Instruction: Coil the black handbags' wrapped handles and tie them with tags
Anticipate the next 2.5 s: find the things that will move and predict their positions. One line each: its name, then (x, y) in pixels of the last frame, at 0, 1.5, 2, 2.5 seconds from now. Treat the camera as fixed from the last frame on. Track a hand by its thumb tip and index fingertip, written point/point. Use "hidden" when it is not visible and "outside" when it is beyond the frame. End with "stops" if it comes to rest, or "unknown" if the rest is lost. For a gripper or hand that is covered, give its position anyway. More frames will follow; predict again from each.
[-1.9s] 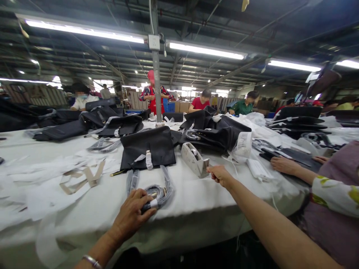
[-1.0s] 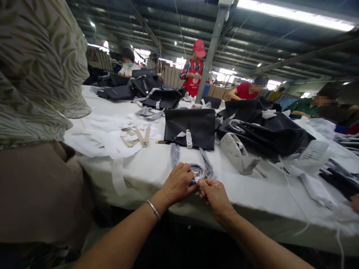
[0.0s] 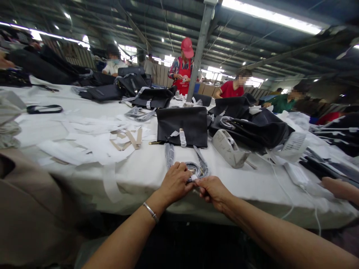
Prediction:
coiled plastic-wrapped strap: (192, 172) (192, 164) (186, 154) (180, 152)
left hand: (194, 184)/(192, 178) (188, 175)/(187, 171) (182, 165)/(183, 166) (178, 160)/(181, 160)
right hand: (196, 180)/(197, 185) (191, 175)/(191, 176) (182, 163)/(187, 167) (181, 158)/(187, 162)

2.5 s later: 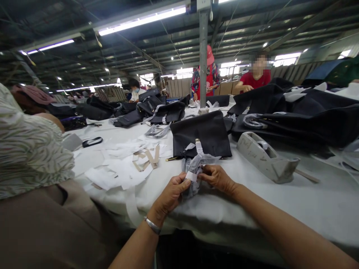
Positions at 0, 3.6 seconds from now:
black handbag with wrapped handles: (200, 137) (216, 111)
left hand: (191, 182)/(197, 179) (202, 171)/(202, 159)
right hand: (197, 176)/(206, 180) (209, 105)/(211, 103)

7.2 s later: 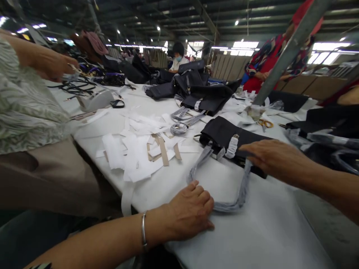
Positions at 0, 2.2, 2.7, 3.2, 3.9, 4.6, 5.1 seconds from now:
coiled plastic-wrapped strap: (179, 129) (187, 120) (228, 206) (217, 205) (214, 215) (227, 216) (221, 211)
left hand: (213, 230)/(209, 207) (221, 226)/(215, 219) (216, 238)/(220, 223) (213, 227)/(213, 220) (212, 228)/(217, 208) (231, 255)/(218, 215) (222, 240)/(215, 215)
right hand: (249, 158)/(240, 154) (190, 125)/(187, 125) (248, 206)/(230, 196) (214, 205)/(219, 201) (221, 222)/(210, 210) (226, 227)/(234, 201) (238, 225)/(237, 206)

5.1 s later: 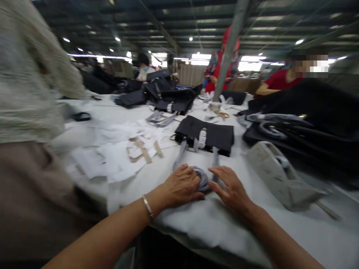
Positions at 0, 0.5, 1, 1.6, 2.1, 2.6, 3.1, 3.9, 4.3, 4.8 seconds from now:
tan paper strip: (158, 149) (161, 147) (159, 149) (163, 148) (204, 180) outside outside outside outside outside
left hand: (204, 198)/(197, 184) (203, 193)/(207, 177) (200, 193)/(205, 172) (200, 196)/(198, 178) (204, 197)/(201, 176) outside outside outside outside outside
right hand: (211, 182)/(210, 171) (160, 151)/(167, 147) (158, 153)/(163, 153) (169, 157)/(169, 151) (224, 181)/(223, 185) outside outside outside outside/(265, 267) outside/(242, 262)

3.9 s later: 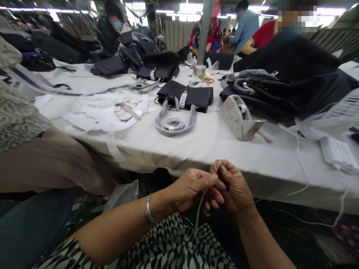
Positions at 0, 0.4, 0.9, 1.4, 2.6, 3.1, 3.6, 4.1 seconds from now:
coiled plastic-wrapped strap: (173, 124) (173, 124) (173, 124) (173, 124) (175, 124) (182, 108) (183, 110) (182, 104)
tan paper strip: (209, 193) (212, 199) (201, 176) (193, 134) (197, 132) (190, 132) (186, 133) (184, 130)
white paper strip: (200, 209) (200, 204) (182, 174) hidden hidden hidden hidden hidden
left hand: (218, 176)/(224, 189) (218, 170)/(218, 180) (202, 170)/(198, 172) (146, 101)/(137, 88) (170, 135)/(173, 128) (173, 112)/(175, 114) (176, 115)/(177, 114) (174, 107)/(176, 109)
right hand: (219, 166)/(218, 168) (211, 158)/(207, 156) (205, 175)/(197, 161) (199, 141)/(196, 132) (196, 134)/(196, 136) (185, 126)/(186, 128) (179, 121)/(179, 122) (175, 114)/(176, 118)

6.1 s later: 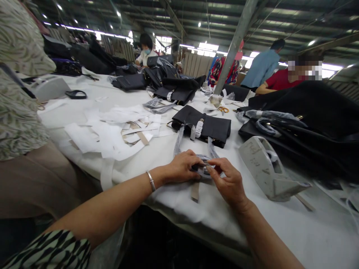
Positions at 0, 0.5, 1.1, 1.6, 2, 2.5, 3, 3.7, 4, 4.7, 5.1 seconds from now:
coiled plastic-wrapped strap: (204, 167) (206, 166) (207, 166) (206, 167) (202, 170) (200, 173) (203, 176) (200, 173) (201, 171) stops
tan paper strip: (196, 187) (196, 185) (203, 170) (204, 161) (203, 162) (204, 166) (204, 166) (202, 166) (202, 164) (202, 168) (202, 171)
left hand: (201, 178)/(205, 167) (200, 179)/(205, 165) (203, 161)/(199, 165) (205, 163)/(201, 166) (204, 163)/(199, 167) (204, 178)/(201, 172) (197, 169)/(200, 170) (199, 167)/(201, 168) (198, 167)/(199, 170) (197, 170)/(196, 171) (197, 171)/(196, 171)
right hand: (211, 168)/(208, 165) (194, 201)/(195, 192) (208, 190)/(202, 187) (206, 184)/(200, 183) (205, 177)/(202, 177) (204, 174)/(205, 178) (206, 175)/(207, 171) (202, 183)/(200, 173) (203, 181)/(199, 174) (203, 180)/(204, 169) (204, 175)/(202, 169)

